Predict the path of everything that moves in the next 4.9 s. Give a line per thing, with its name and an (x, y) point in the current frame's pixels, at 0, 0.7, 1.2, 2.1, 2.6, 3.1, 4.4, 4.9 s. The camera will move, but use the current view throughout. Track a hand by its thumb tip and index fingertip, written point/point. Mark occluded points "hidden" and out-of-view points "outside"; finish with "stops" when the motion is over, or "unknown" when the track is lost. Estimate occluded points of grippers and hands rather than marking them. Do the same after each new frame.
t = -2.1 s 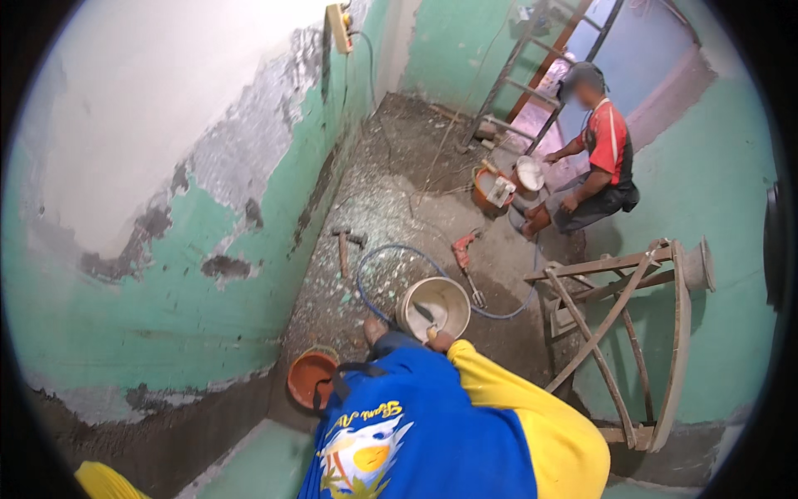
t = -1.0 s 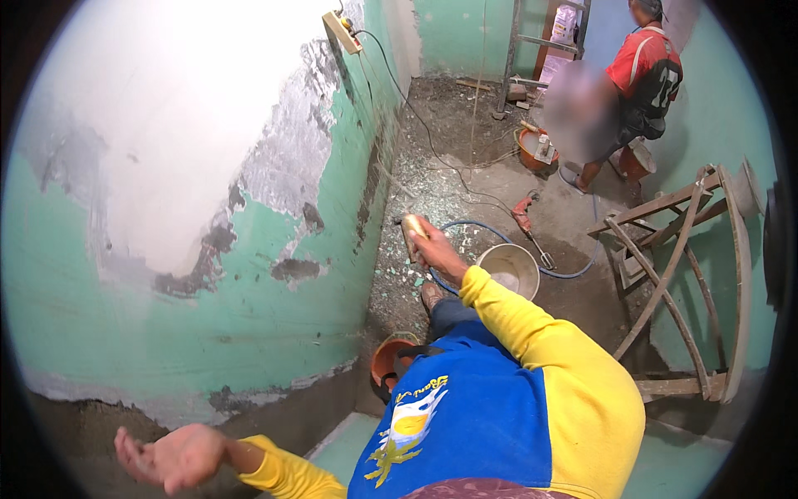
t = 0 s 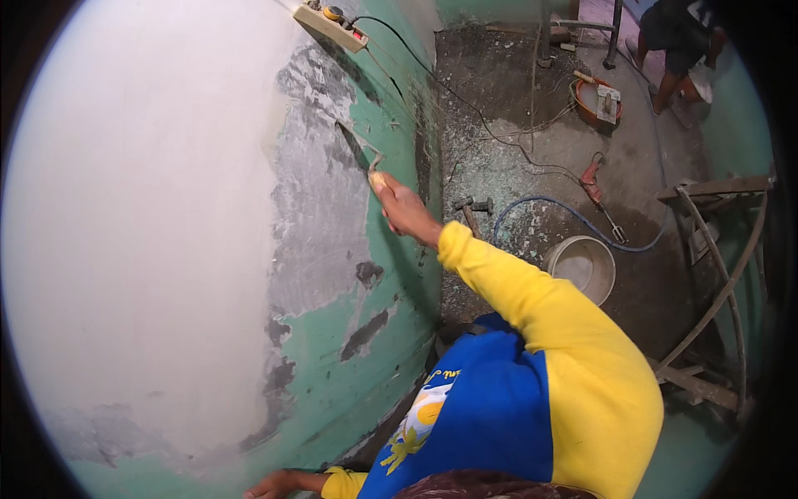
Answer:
pointed metal trowel with wooden handle: (372, 155) (351, 183) (347, 163) (376, 227) (391, 187) (390, 189) (376, 188) (382, 151)
right hand: (379, 191)/(374, 180) (363, 221)/(362, 199) (353, 205)/(357, 182) (374, 255)/(378, 245) (390, 241)/(393, 213) (391, 238)/(393, 208) (384, 228)/(383, 197) (384, 206)/(386, 180)

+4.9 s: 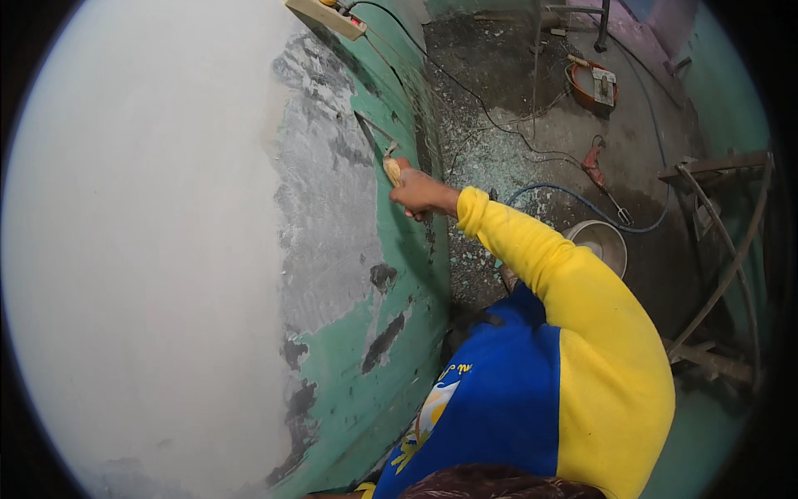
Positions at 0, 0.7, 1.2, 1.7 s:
pointed metal trowel with wooden handle: (389, 145) (388, 163) (391, 149) (378, 156)

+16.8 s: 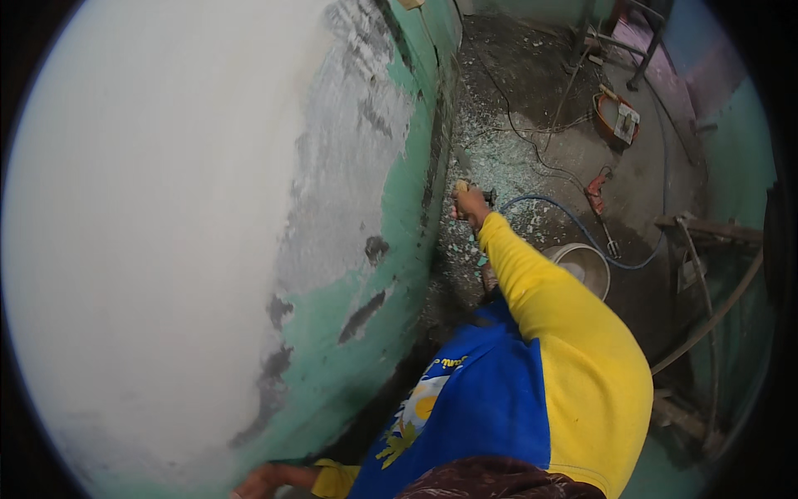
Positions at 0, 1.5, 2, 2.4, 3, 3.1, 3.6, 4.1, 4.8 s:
pointed metal trowel with wooden handle: (460, 185) (471, 280) (436, 328) (450, 313) (441, 344) (440, 341) (402, 280) (403, 255) (410, 243)
left hand: (232, 496)/outside (427, 397)/(421, 386) (421, 386)/(430, 373) (436, 387)/(442, 372) (423, 388)/(439, 377) (424, 383)/(440, 372) (400, 330)/(405, 325) (397, 303)/(389, 295) (417, 291)/(407, 286)
right hand: (451, 190)/(452, 190) (469, 301)/(469, 306) (436, 355)/(438, 351) (446, 336)/(444, 339) (433, 363)/(433, 362) (428, 362)/(430, 356) (384, 301)/(389, 296) (380, 290)/(384, 289) (395, 280)/(399, 282)

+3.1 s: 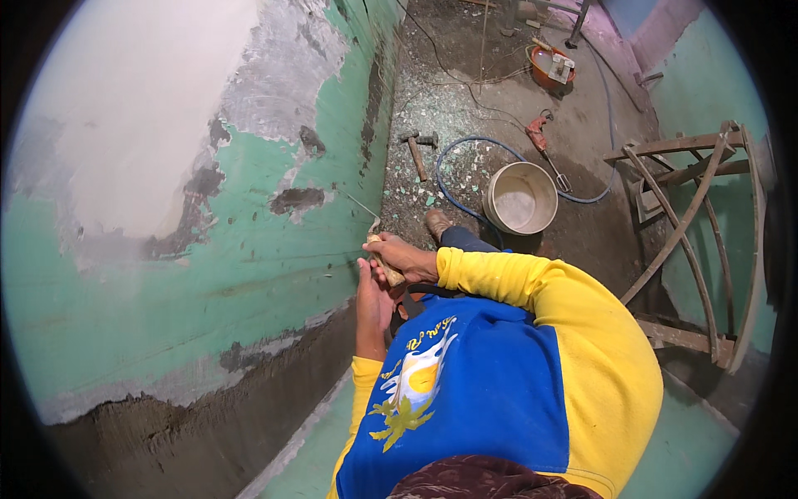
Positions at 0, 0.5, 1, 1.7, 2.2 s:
pointed metal trowel with wooden handle: (375, 223) (334, 163) (337, 151) (343, 141) (342, 146)
left hand: (360, 262)/(378, 256) (331, 203)/(338, 204) (332, 189)/(325, 190) (350, 179)/(344, 184) (342, 184)/(338, 185)
right hand: (365, 245)/(368, 245) (318, 184)/(324, 184) (316, 182)/(320, 182) (329, 170)/(333, 170) (323, 171)/(327, 172)

